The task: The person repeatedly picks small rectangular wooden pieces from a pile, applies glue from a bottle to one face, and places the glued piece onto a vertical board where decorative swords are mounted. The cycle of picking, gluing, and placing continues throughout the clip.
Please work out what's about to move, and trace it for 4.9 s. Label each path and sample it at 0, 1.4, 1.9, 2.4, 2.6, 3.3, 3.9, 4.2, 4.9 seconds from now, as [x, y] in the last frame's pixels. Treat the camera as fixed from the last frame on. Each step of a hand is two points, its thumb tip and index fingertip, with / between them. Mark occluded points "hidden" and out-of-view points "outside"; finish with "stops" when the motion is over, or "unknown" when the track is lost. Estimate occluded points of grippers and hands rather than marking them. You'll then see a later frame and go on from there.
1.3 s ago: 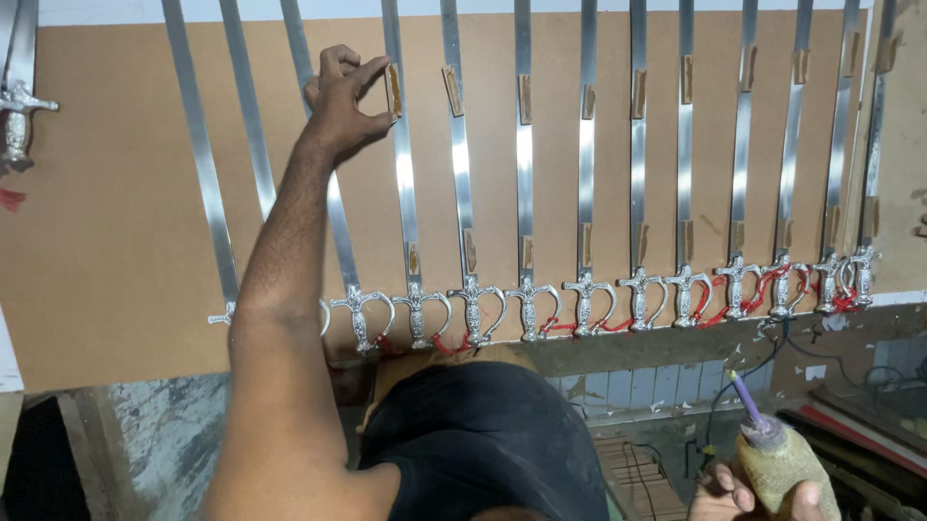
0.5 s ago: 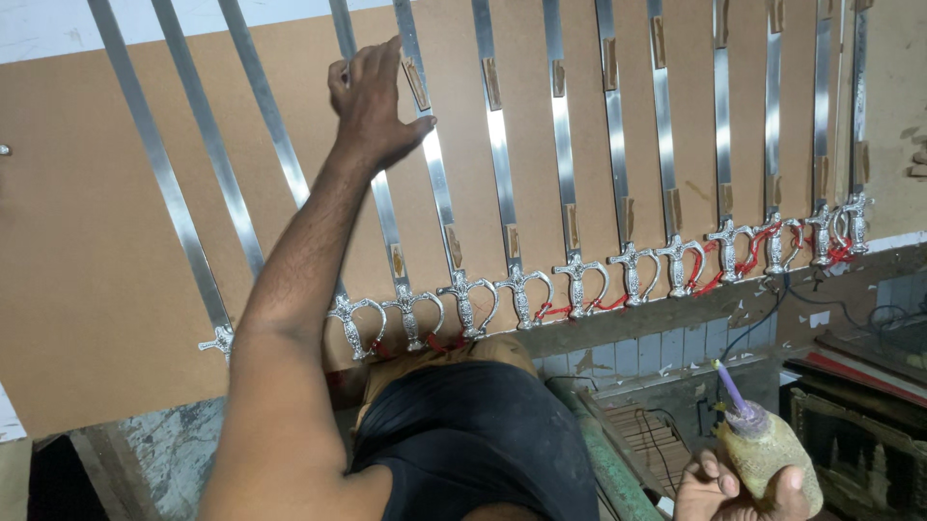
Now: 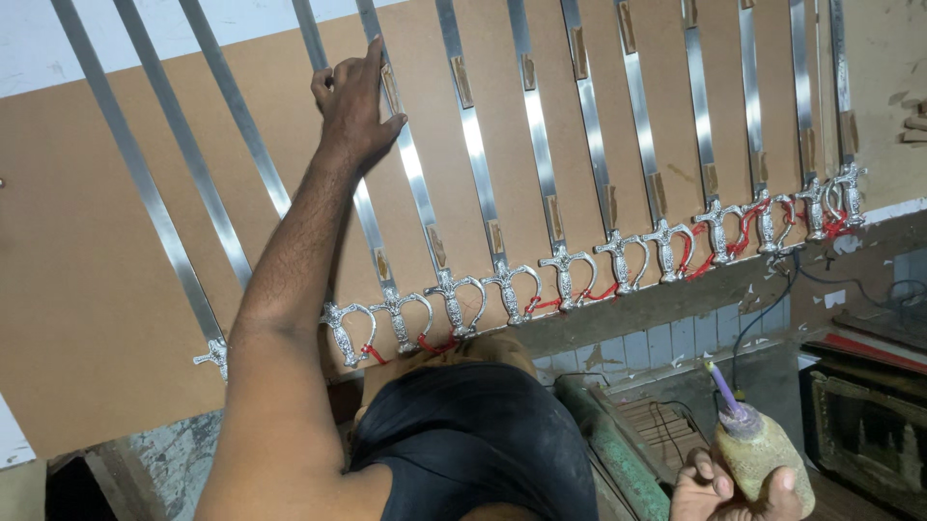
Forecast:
glue bottle with purple nozzle: [759, 454] outside outside outside outside outside outside outside [612, 475]
small rectangular wooden piece: hidden hidden hidden [919, 223] outside [829, 496] outside outside [306, 298]
left hand: [402, 126]/[373, 43] [868, 210]/[887, 189] [847, 160]/[864, 148] outside outside outside/[892, 495] outside outside [305, 343]/[287, 306]
right hand: [788, 474]/[758, 442] outside outside outside outside outside outside outside [625, 492]/[629, 455]

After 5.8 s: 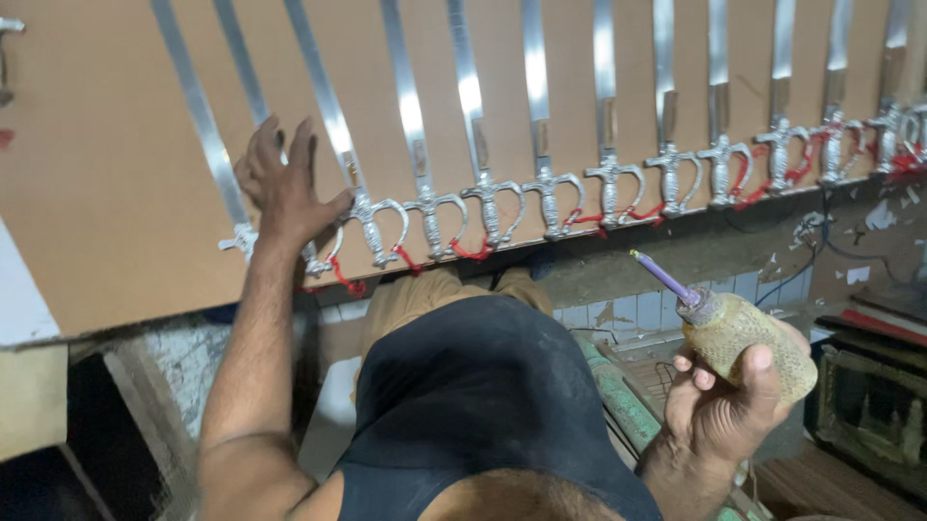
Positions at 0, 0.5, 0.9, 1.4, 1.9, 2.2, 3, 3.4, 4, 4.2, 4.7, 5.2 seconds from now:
glue bottle with purple nozzle: [742, 343] [905, 367] outside outside outside outside outside outside outside outside [813, 308] [770, 236]
small rectangular wooden piece: hidden hidden hidden hidden hidden outside outside outside [885, 346] [823, 322] [610, 254] [336, 66]
left hand: [352, 202]/[309, 127] [565, 183]/[573, 104] [818, 164]/[867, 111] outside outside outside outside outside [833, 370]/[888, 298] [780, 350]/[827, 272] [597, 293]/[619, 201] [349, 106]/[313, 34]
right hand: [768, 351]/[754, 330] [926, 377]/[918, 353] outside outside outside outside outside outside outside outside [800, 315]/[867, 272] [776, 243]/[788, 224]

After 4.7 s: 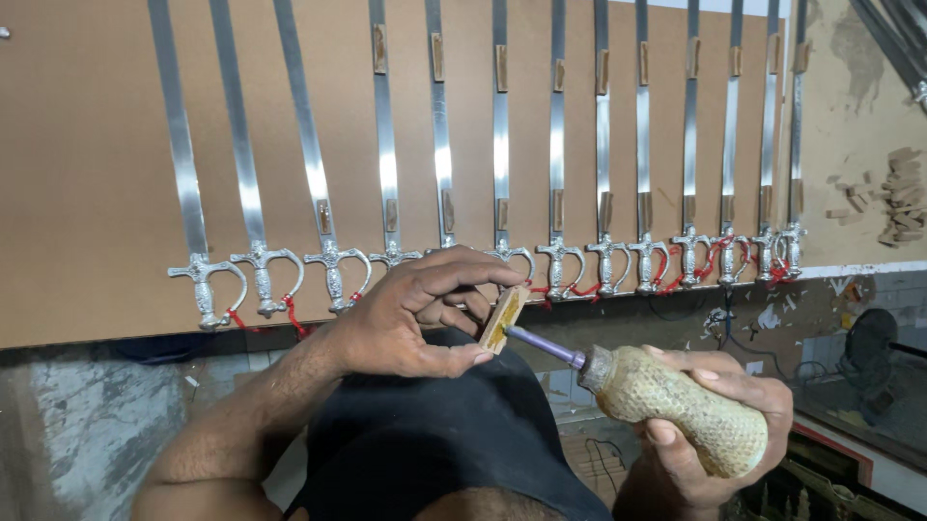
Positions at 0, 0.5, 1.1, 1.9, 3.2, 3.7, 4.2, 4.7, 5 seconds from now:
glue bottle with purple nozzle: [676, 402] [649, 330] [655, 366] [677, 426] [863, 520] [903, 504] outside outside outside
small rectangular wooden piece: [503, 318] [293, 101] [299, 52] [366, 86] stops
left hand: [489, 358]/[520, 271] [292, 136]/[271, 63] [299, 76]/[288, 26] [318, 74]/[252, 3] [843, 210]/[845, 198] [831, 205]/[838, 191] outside outside outside/[914, 491]
right hand: [664, 406]/[721, 375] [650, 336]/[665, 322] [668, 376]/[654, 364] [707, 443]/[684, 410] outside/[876, 514] outside/[907, 511] outside outside outside

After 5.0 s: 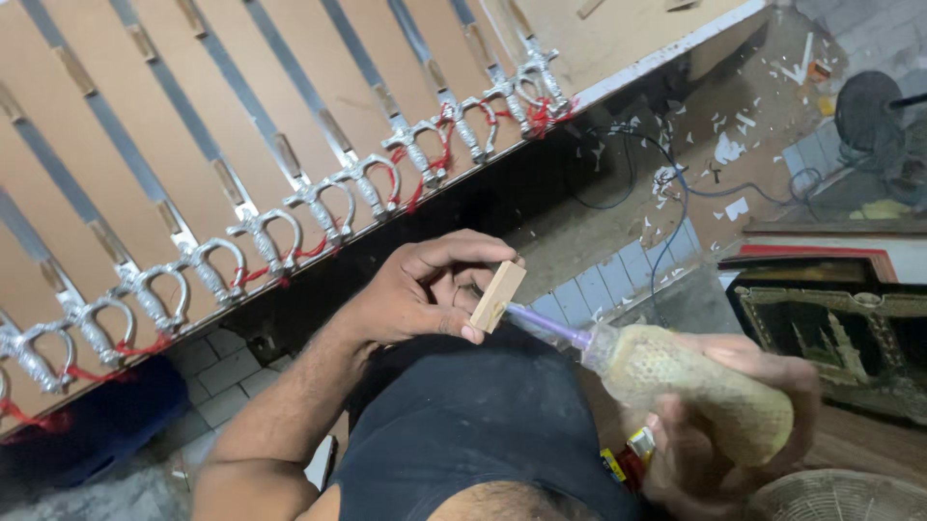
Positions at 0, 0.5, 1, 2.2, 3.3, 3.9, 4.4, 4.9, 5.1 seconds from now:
glue bottle with purple nozzle: [690, 388] [483, 428] [160, 416] outside [248, 347] [307, 343] [534, 306] [680, 302] [705, 314]
small rectangular wooden piece: [497, 297] [399, 327] [269, 336] [113, 335] [50, 182] outside stops
left hand: [475, 333]/[505, 253] [289, 416]/[295, 328] [31, 453]/outside outside outside outside [217, 191]/[172, 119] [486, 83]/[498, 44] [544, 43]/[552, 20]
right hand: [666, 391]/[729, 344] [460, 421]/[523, 374] [140, 424]/[178, 352] outside [236, 350]/[262, 336] [314, 351]/[320, 323] [555, 311]/[544, 295] [707, 308]/[692, 296] [733, 324]/[725, 311]

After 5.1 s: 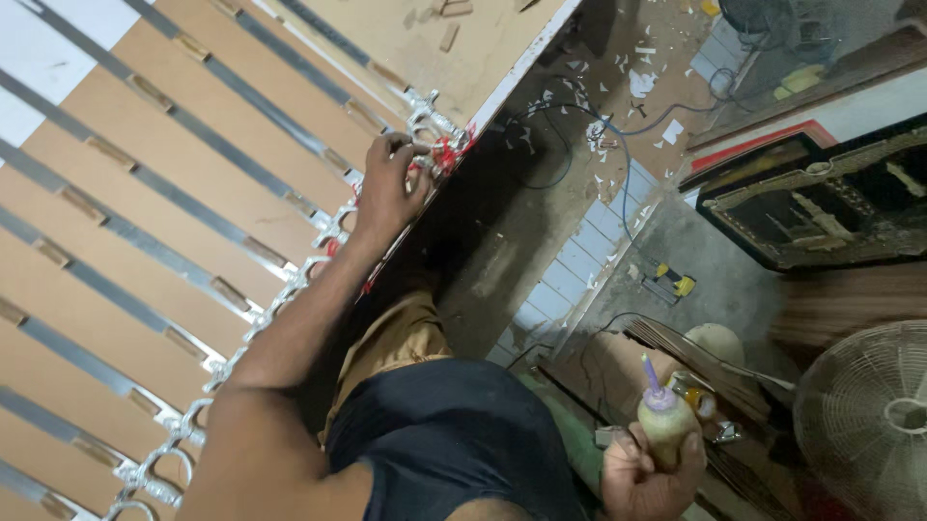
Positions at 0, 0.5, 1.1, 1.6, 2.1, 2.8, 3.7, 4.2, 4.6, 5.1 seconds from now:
glue bottle with purple nozzle: [669, 427] [732, 433] [764, 389] [714, 457] outside outside outside outside outside outside
small rectangular wooden piece: hidden hidden hidden [500, 386] outside outside outside outside outside outside
left hand: [421, 173]/[420, 148] [464, 75]/[470, 66] [504, 90]/[505, 60] [493, 424]/[501, 340] outside outside outside outside outside outside
right hand: [698, 442]/[689, 414] [759, 445]/[747, 417] [779, 403]/[756, 374] [728, 468]/[736, 436] outside outside outside outside outside outside

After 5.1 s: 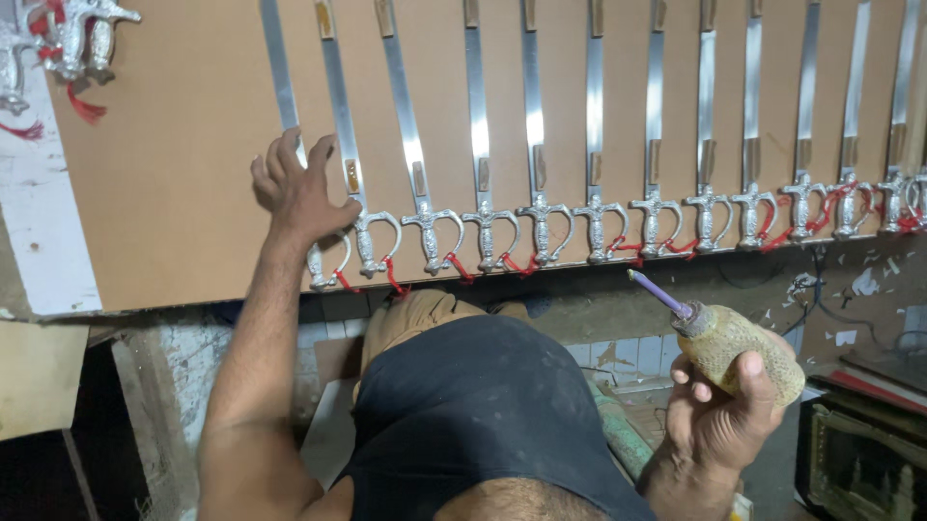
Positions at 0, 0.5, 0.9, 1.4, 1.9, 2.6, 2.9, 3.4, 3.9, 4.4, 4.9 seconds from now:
glue bottle with purple nozzle: [737, 355] [881, 417] outside outside outside outside outside outside outside outside [871, 517]
small rectangular wooden piece: hidden hidden hidden hidden hidden outside outside outside outside outside [663, 465]
left hand: [356, 211]/[333, 143] [566, 238]/[592, 162] [757, 256]/[799, 212] [921, 175]/outside [913, 130]/[918, 128] outside outside outside outside outside/[903, 517] [638, 490]/[654, 428]
right hand: [759, 362]/[743, 347] [915, 432]/[893, 406] outside outside outside outside outside outside outside outside outside/[882, 480]

